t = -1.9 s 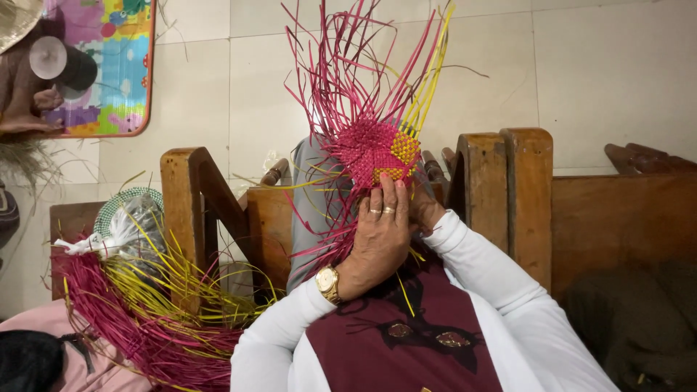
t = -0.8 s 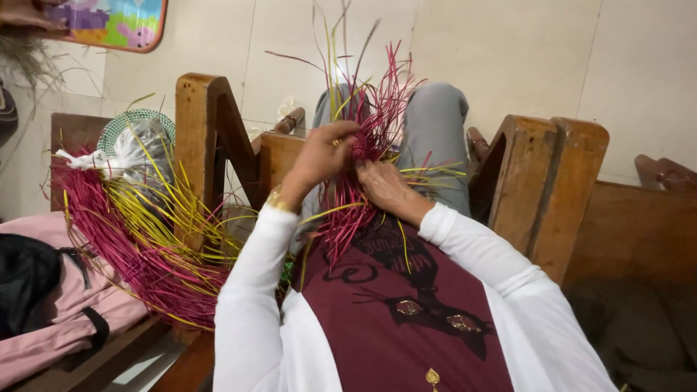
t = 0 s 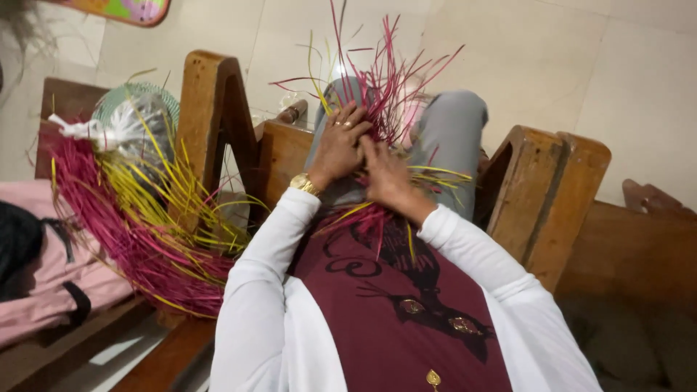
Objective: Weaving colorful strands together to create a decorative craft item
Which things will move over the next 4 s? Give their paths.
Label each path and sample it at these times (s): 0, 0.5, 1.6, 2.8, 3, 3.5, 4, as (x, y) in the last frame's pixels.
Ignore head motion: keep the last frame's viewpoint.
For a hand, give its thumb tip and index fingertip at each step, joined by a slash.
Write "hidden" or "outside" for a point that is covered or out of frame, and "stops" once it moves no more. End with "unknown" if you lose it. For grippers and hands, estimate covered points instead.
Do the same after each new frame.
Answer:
pink and yellow woven straw piece: (376, 136) (363, 140) (349, 139) (344, 141) (333, 144) (329, 146) (337, 148)
left hand: (366, 139)/(372, 125) (354, 151)/(358, 127) (345, 144)/(334, 119) (270, 157)/(265, 139) (118, 182)/(113, 169) (123, 209)/(128, 198) (144, 200)/(135, 201)
right hand: (368, 188)/(362, 139) (375, 189)/(371, 161) (376, 185)/(372, 164) (339, 195)/(346, 187) (334, 191)/(344, 191) (331, 189)/(340, 189) (338, 188)/(346, 188)

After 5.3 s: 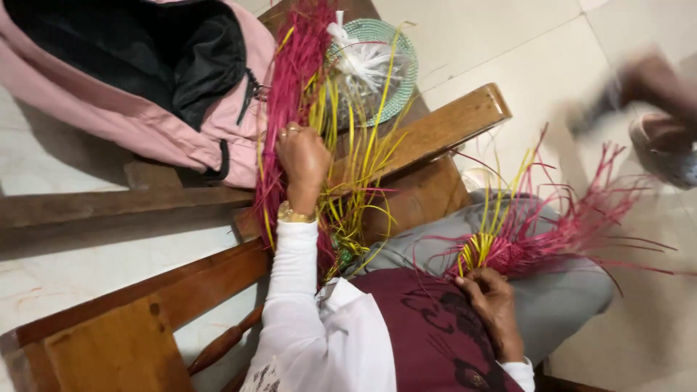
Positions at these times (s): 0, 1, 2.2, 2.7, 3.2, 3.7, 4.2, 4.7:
left hand: (316, 142)/(315, 142) (303, 144)/(298, 141) (317, 142)/(319, 136) (304, 145)/(308, 133) (306, 142)/(302, 135) (317, 141)/(307, 136) (315, 137)/(309, 129) (316, 137)/(311, 135)

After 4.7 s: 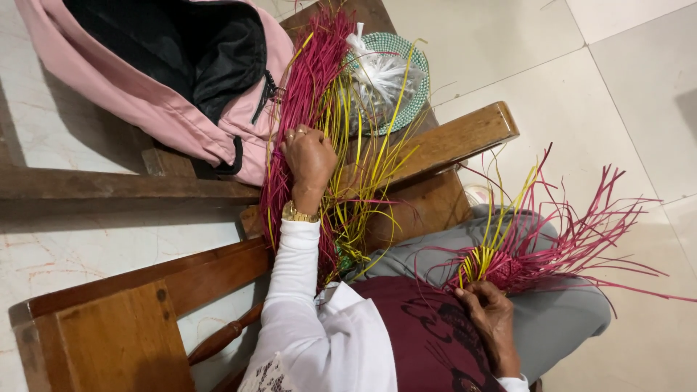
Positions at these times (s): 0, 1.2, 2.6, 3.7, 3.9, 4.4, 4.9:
left hand: (329, 140)/(325, 137) (310, 151)/(323, 127) (301, 150)/(313, 147) (314, 146)/(319, 139) (315, 150)/(323, 120) (318, 148)/(326, 144) (416, 168)/(421, 170)
right hand: (460, 291)/(466, 297) (459, 291)/(465, 297) (463, 289)/(466, 296) (464, 290)/(468, 297) (464, 289)/(468, 294) (466, 288)/(470, 292) (513, 286)/(528, 279)

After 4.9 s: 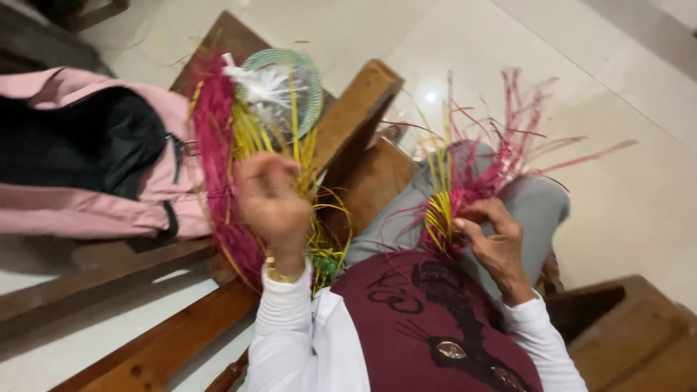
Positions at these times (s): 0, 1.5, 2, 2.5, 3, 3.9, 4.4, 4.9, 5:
yellow straw strand: hidden (464, 163) (312, 143) (139, 121) (180, 135) hidden hidden hidden hidden
left hand: (280, 163)/(291, 162) (454, 235)/(457, 238) (366, 195)/(365, 198) (158, 166)/(153, 160) (220, 170)/(222, 166) (260, 171)/(266, 166) (257, 191)/(268, 191) (263, 175)/(269, 176) (260, 173)/(261, 170)
right hand: (457, 220)/(467, 208) (473, 216)/(475, 220) (618, 195)/(613, 189) (568, 189)/(570, 187) (566, 196)/(570, 192) (558, 203)/(565, 195) stops

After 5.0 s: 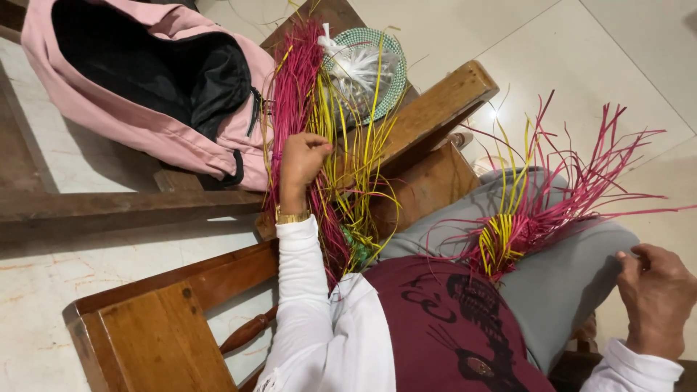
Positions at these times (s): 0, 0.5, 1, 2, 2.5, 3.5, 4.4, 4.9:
yellow straw strand: hidden hidden (346, 109) (218, 115) (611, 286) (526, 233) (553, 163) (520, 200)
left hand: (332, 146)/(333, 143) (349, 139)/(353, 147) (356, 128)/(364, 121) (268, 143)/(279, 141) (508, 249)/(526, 250) (461, 245)/(468, 245) (537, 178)/(544, 188) (522, 189)/(517, 179)
right hand: (625, 257)/(636, 248) (622, 258)/(632, 250) (619, 255)/(630, 248) (613, 249)/(624, 241) (548, 263)/(546, 256) outside (534, 228)/(531, 227) (563, 229)/(558, 227)

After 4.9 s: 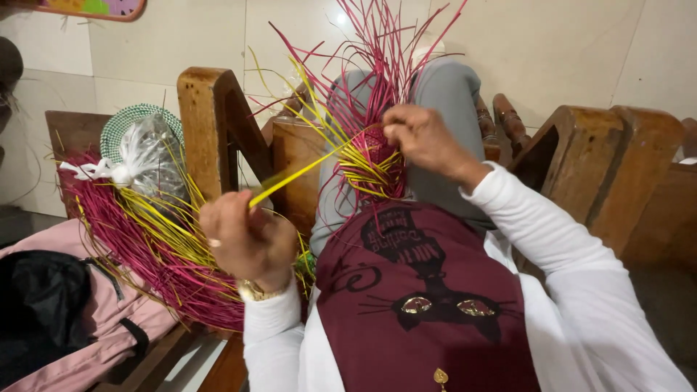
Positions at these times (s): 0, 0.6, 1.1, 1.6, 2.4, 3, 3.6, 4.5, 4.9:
yellow straw strand: (310, 167) (375, 121) (394, 109) (356, 139) (400, 109) (383, 119) (399, 114) (370, 130) (429, 150)
left hand: (255, 200)/(252, 188) (348, 146)/(342, 146) (360, 138)/(360, 144) (354, 144)/(354, 149) (351, 146)/(354, 146) (351, 148)/(354, 147) (350, 152)/(351, 154) (350, 143)/(354, 156) (346, 145)/(342, 160)
right hand: (388, 128)/(383, 131) (373, 148)/(374, 145) (373, 140)/(372, 138) (375, 143)/(368, 140) (372, 149)/(366, 155) (383, 137)/(382, 141) (365, 162)/(372, 164) (364, 136)/(367, 130) (363, 154)/(367, 157)

